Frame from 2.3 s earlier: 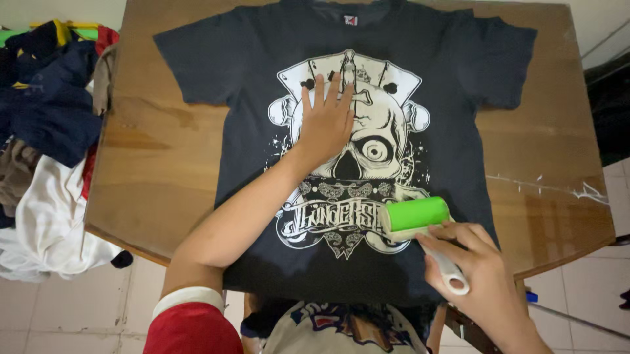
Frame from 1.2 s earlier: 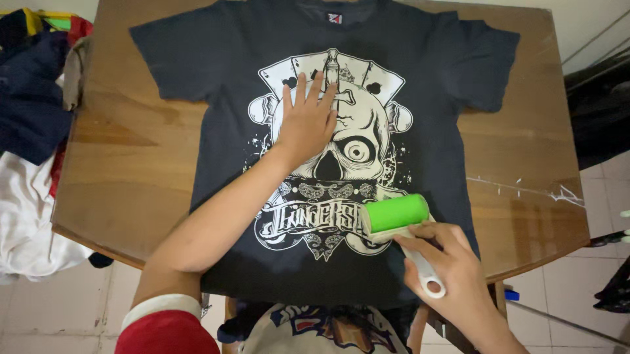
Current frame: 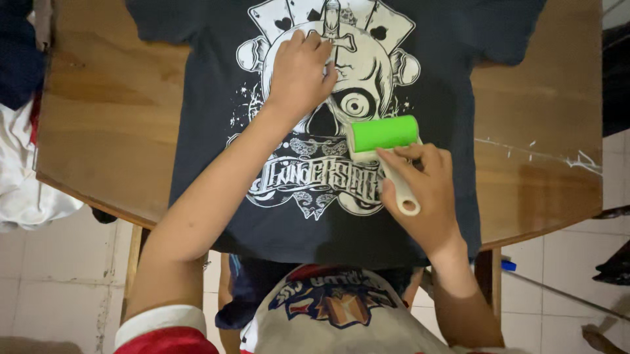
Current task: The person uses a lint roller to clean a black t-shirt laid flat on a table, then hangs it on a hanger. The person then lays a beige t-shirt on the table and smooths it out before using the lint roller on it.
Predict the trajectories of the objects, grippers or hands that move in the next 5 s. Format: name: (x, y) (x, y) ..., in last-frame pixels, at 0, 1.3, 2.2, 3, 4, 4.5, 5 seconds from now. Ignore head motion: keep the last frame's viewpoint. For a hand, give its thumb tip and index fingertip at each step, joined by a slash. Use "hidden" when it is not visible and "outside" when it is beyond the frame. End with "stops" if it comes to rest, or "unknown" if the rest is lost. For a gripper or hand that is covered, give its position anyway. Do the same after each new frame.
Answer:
green lint roller with white handle: (387, 148) (400, 193) (394, 74) (400, 66) (400, 50) (397, 188) (400, 89)
left hand: (331, 65)/(329, 51) (343, 108)/(338, 56) (342, 101)/(336, 56) (342, 105)/(337, 59) (340, 102)/(337, 57) stops
right hand: (387, 184)/(381, 151) (399, 237)/(395, 199) (389, 114)/(384, 82) (397, 103)/(392, 72) (391, 84)/(390, 55) (394, 235)/(392, 198) (399, 128)/(395, 98)

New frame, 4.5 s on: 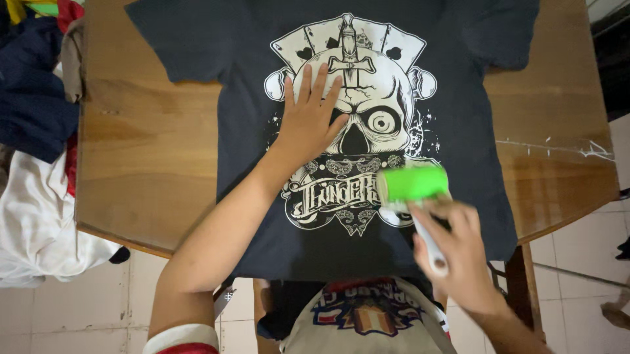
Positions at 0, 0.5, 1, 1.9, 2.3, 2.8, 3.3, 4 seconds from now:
green lint roller with white handle: (414, 195) (406, 102) (421, 118) (425, 67) (462, 186) (455, 119) (443, 121) (445, 118)
left hand: (346, 118)/(338, 77) (347, 118)/(338, 77) (362, 134)/(357, 89) (366, 147)/(361, 92) (360, 147)/(356, 93) (357, 148)/(356, 100) (350, 233)/(338, 177) (352, 233)/(338, 178)
right hand: (416, 239)/(411, 205) (409, 138)/(402, 111) (432, 158)/(422, 127) (440, 96)/(428, 70) (476, 229)/(468, 197) (459, 148)/(452, 121) (446, 162)/(440, 131) (429, 151)/(438, 125)

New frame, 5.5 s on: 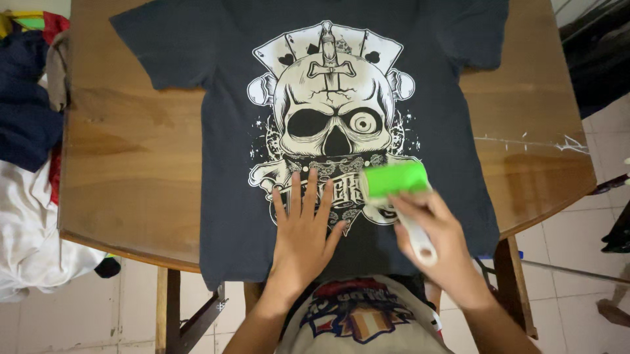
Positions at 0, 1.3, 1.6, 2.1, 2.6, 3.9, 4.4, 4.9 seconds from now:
green lint roller with white handle: (398, 191) (399, 225) (376, 152) (337, 130) (313, 83) (306, 69) (294, 174) (289, 125)
left hand: (345, 222)/(328, 181) (344, 222)/(335, 186) (372, 218)/(370, 177) (342, 168)/(346, 123) (339, 129)/(326, 97) (314, 98)/(310, 82) (299, 218)/(294, 190) (299, 159)/(292, 143)
right hand: (399, 227)/(393, 199) (401, 263)/(397, 231) (382, 180)/(375, 158) (355, 158)/(354, 144) (372, 127)/(368, 108) (359, 152)/(364, 109) stops

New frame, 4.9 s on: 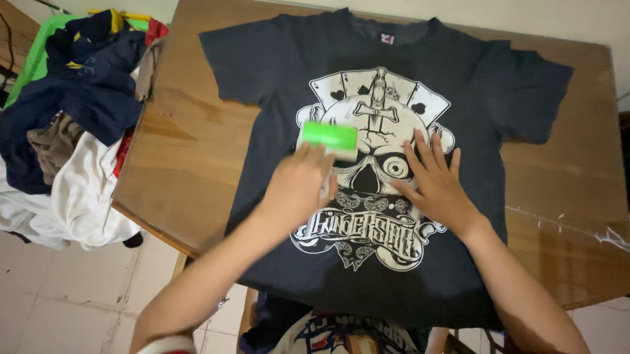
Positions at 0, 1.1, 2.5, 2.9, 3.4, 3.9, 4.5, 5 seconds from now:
green lint roller with white handle: (328, 146) (295, 160) (278, 102) (261, 162) (252, 201) (263, 136) (275, 221) (328, 127)
left hand: (331, 178)/(327, 162) (297, 194)/(295, 175) (284, 122)/(282, 108) (263, 198)/(262, 175) (257, 240)/(254, 215) (250, 181)/(267, 147) (248, 284)/(276, 240) (316, 158)/(333, 136)

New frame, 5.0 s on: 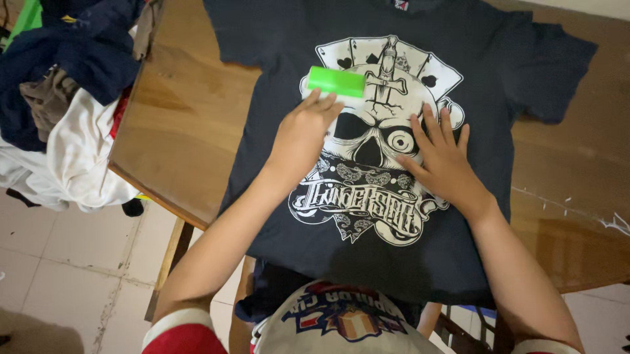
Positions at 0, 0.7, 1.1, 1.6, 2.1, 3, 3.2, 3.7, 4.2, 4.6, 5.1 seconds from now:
green lint roller with white handle: (335, 90) (312, 199) (312, 60) (307, 206) (337, 103) (267, 169) (224, 113) (195, 95) stops
left hand: (322, 124)/(339, 100) (299, 248)/(315, 212) (314, 83)/(323, 72) (292, 256)/(313, 218) (331, 129)/(341, 111) (238, 215)/(262, 189) (210, 151)/(228, 119) (204, 147)/(215, 114) (410, 133)/(427, 109) (529, 167)/(560, 148) (535, 171)/(559, 157)
right hand: (398, 158)/(413, 118) (398, 158)/(413, 116) (396, 159)/(410, 118) (397, 159)/(410, 116) (397, 159)/(411, 116) (394, 160)/(407, 119) (396, 162)/(409, 120) (390, 160)/(410, 114) (479, 180)/(494, 144) (603, 196)/outside outside

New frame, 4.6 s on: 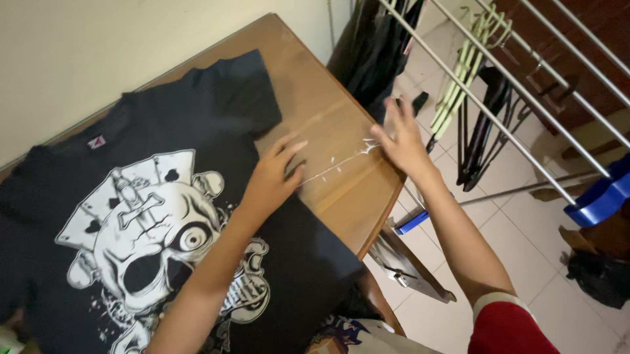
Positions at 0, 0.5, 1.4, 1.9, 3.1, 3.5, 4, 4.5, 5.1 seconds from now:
pale green plastic hanger: hidden (456, 79) (441, 54) (417, 87) (171, 126) (92, 110) (75, 106) (117, 94) (137, 100)
left hand: (301, 168)/(304, 143) (317, 160)/(318, 141) (318, 162)/(320, 142) (319, 161)/(322, 143) (133, 161)/(151, 135) (22, 151)/(68, 130) outside/(23, 149) (27, 151)/(20, 143) (59, 170)/(48, 156)
right hand: (373, 132)/(388, 101) (425, 100)/(453, 88) (430, 72)/(421, 75) (433, 68)/(415, 86) (136, 133)/(169, 150) (51, 139)/(53, 135) (129, 77)/(104, 42) (126, 71)/(139, 78) (135, 72)/(149, 68)

